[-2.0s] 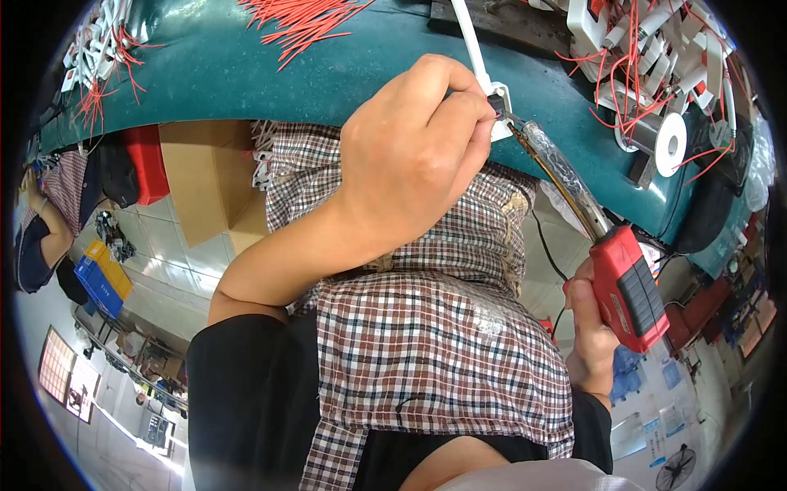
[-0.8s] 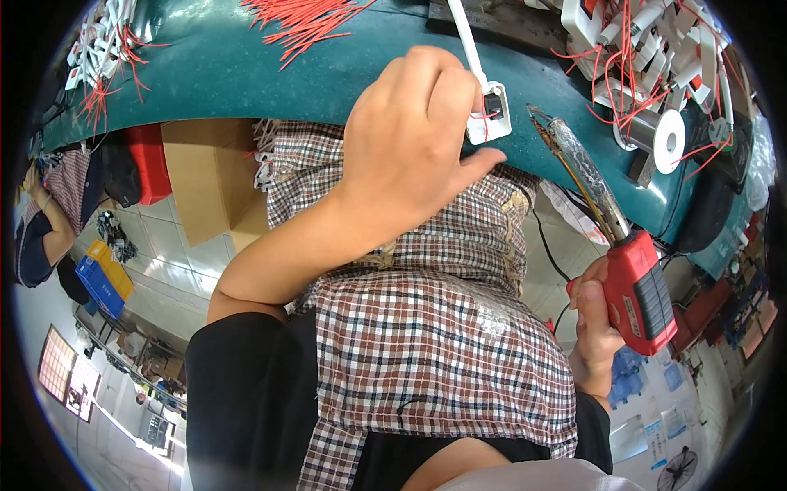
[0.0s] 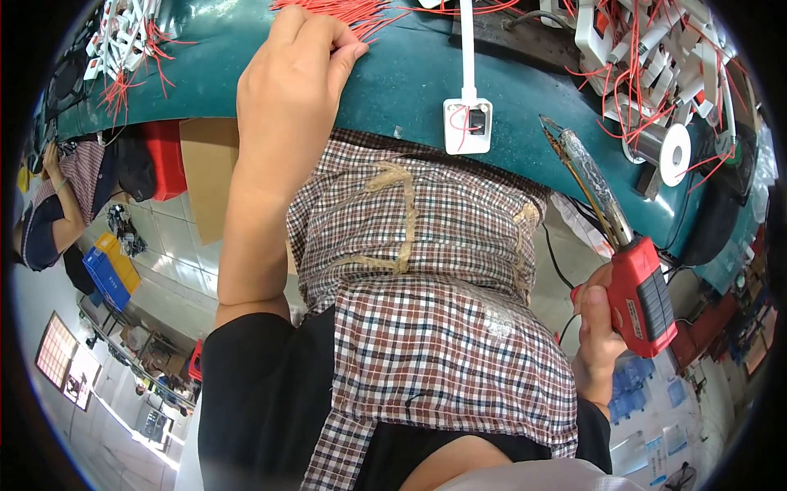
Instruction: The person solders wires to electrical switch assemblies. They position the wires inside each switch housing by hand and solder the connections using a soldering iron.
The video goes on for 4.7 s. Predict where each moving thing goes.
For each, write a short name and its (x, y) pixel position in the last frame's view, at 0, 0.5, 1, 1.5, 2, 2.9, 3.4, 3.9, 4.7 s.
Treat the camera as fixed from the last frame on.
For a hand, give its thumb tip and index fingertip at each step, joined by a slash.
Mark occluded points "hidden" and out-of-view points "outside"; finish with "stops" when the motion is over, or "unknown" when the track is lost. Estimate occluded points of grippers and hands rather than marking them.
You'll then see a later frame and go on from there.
red soldering gun: (633, 265) (616, 269) (608, 262) (607, 259) (606, 258) (631, 259) (629, 251) (616, 241) (608, 234)
short red wire: (366, 43) (471, 138) (472, 135) (473, 135) (474, 133) (462, 141) (458, 156) hidden hidden
left hand: (364, 47)/(348, 41) (444, 142)/(450, 138) (454, 138)/(452, 140) (455, 139)/(455, 137) (456, 140)/(456, 135) (454, 138)/(455, 131) (455, 100)/(439, 90) outside unknown
right hand: (583, 289)/(593, 279) (566, 299)/(576, 291) (563, 294)/(570, 280) (564, 293)/(573, 281) (562, 292)/(571, 280) (583, 283)/(587, 277) (588, 272)/(589, 271) (580, 264)/(580, 264) (572, 260)/(574, 263)

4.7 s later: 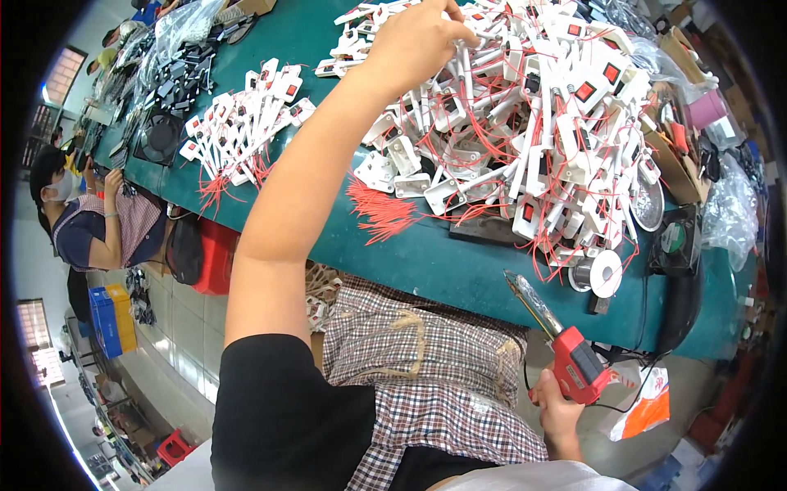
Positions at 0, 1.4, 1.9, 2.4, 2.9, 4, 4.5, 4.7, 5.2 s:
red soldering gun: (569, 346) (585, 348) (584, 347) (579, 346) (567, 349) (547, 341) stops
white switch housing with stem: hidden (461, 268) (457, 270) (449, 269) (441, 261) stops
left hand: (457, 39)/(475, 32) (447, 286)/(459, 281) (456, 271)/(460, 268) (452, 274)/(453, 265) (441, 272)/(446, 264) (428, 267)/(432, 259) stops
right hand: (542, 372)/(544, 374) (553, 370)/(554, 371) (550, 370)/(551, 372) (543, 372)/(546, 374) (530, 379)/(535, 376) (513, 373)/(518, 364) stops

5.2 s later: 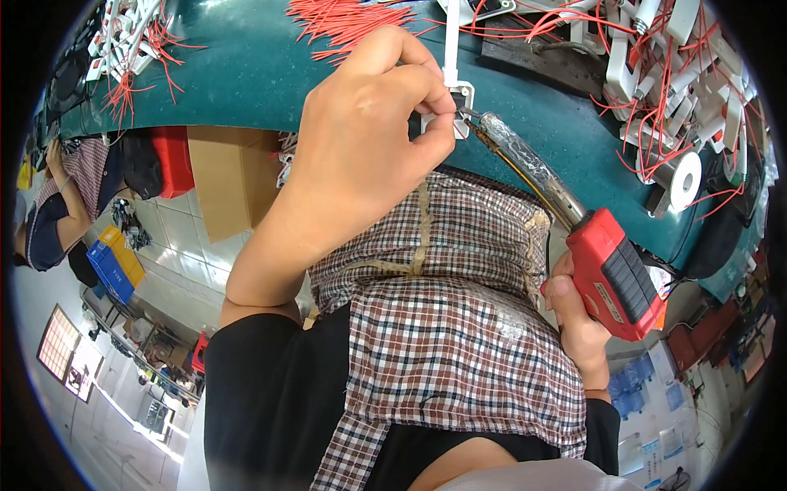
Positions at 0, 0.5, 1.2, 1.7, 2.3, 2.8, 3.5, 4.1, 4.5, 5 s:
red soldering gun: (598, 242) (607, 246) (612, 246) (614, 246) (612, 245) (612, 246) (604, 250) (592, 242) stops
short red wire: hidden hidden hidden hidden hidden (407, 25) (450, 121) stops
left hand: (433, 111)/(434, 101) (435, 113)/(436, 102) (434, 115)/(435, 102) (351, 45)/(340, 33) (350, 75)/(334, 74) (405, 36)/(389, 28) (432, 128)/(433, 126) (429, 124)/(429, 122) stops
right hand: (552, 281)/(558, 270) (549, 286)/(563, 281) (560, 279)/(570, 281) (562, 276)/(572, 274) (561, 275)/(571, 277) (561, 275)/(570, 277) (553, 287)/(564, 275) (553, 276)/(554, 270) stops

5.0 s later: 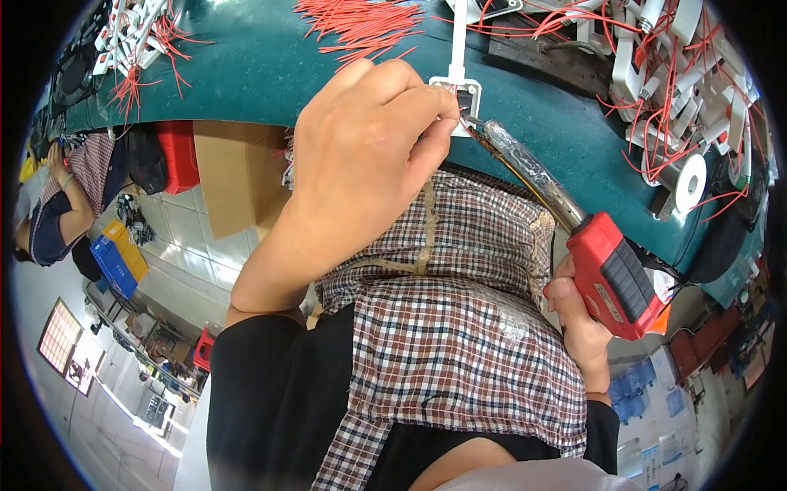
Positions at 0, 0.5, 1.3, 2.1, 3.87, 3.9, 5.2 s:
red soldering gun: (598, 244) (612, 248) (623, 249) (616, 241) (613, 237) (613, 235) (606, 274)
short red wire: (459, 117) (458, 117) (420, 128) hidden hidden hidden hidden
left hand: (438, 124)/(439, 118) (432, 120)/(439, 110) (415, 57)/(399, 55) (123, 0)/outside unknown
right hand: (553, 280)/(558, 277) (562, 279)/(569, 278) (571, 278)/(573, 275) (573, 269)/(574, 262) (573, 262)/(575, 259) (573, 260)/(574, 260) (561, 289)/(565, 282)

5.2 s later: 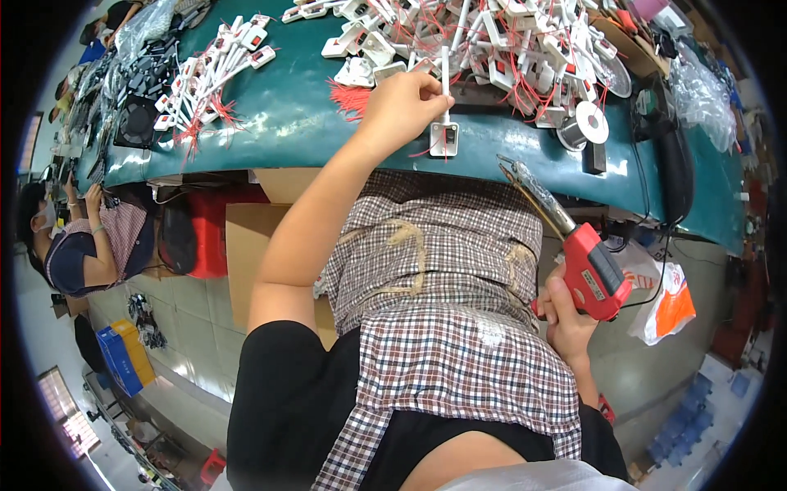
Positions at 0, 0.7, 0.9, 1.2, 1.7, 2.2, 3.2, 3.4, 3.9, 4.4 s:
red soldering gun: (583, 247) (604, 226) (604, 227) (590, 233) (583, 233) (578, 229) (580, 229) (584, 226) (583, 229) (593, 227)
white switch housing with stem: (444, 134) (448, 139) (447, 144) (445, 151) (448, 154) stops
left hand: (448, 102)/(437, 101) (463, 176)/(465, 166) (448, 153)/(445, 152) (438, 160)/(437, 154) (439, 165)/(441, 156) stops
right hand: (551, 279)/(554, 274) (570, 257)/(572, 254) (570, 263)/(572, 257) (557, 267)/(561, 268) (553, 270)/(559, 262) (549, 265)/(558, 268) (551, 265)/(562, 273) (552, 263)/(562, 270) (554, 266)/(564, 272) (562, 266)/(569, 262)

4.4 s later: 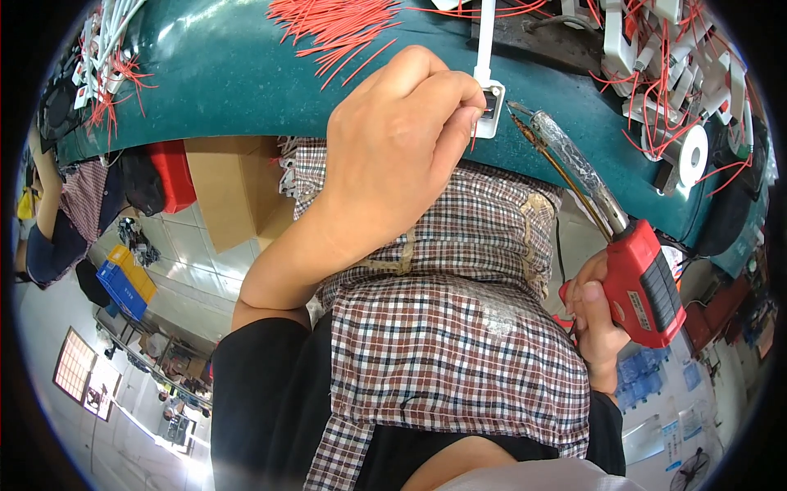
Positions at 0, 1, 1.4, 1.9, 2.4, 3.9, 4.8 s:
red soldering gun: (632, 252) (636, 252) (621, 250) (614, 244) (619, 245) (631, 246) (608, 238)
short red wire: hidden (422, 66) (474, 117) (476, 115) stops
right hand: (583, 281)/(591, 273) (586, 281)/(589, 279) (575, 280)/(578, 269) (568, 277)/(574, 278) (574, 276)/(577, 278) (586, 272)/(587, 265) (564, 271)/(570, 270)

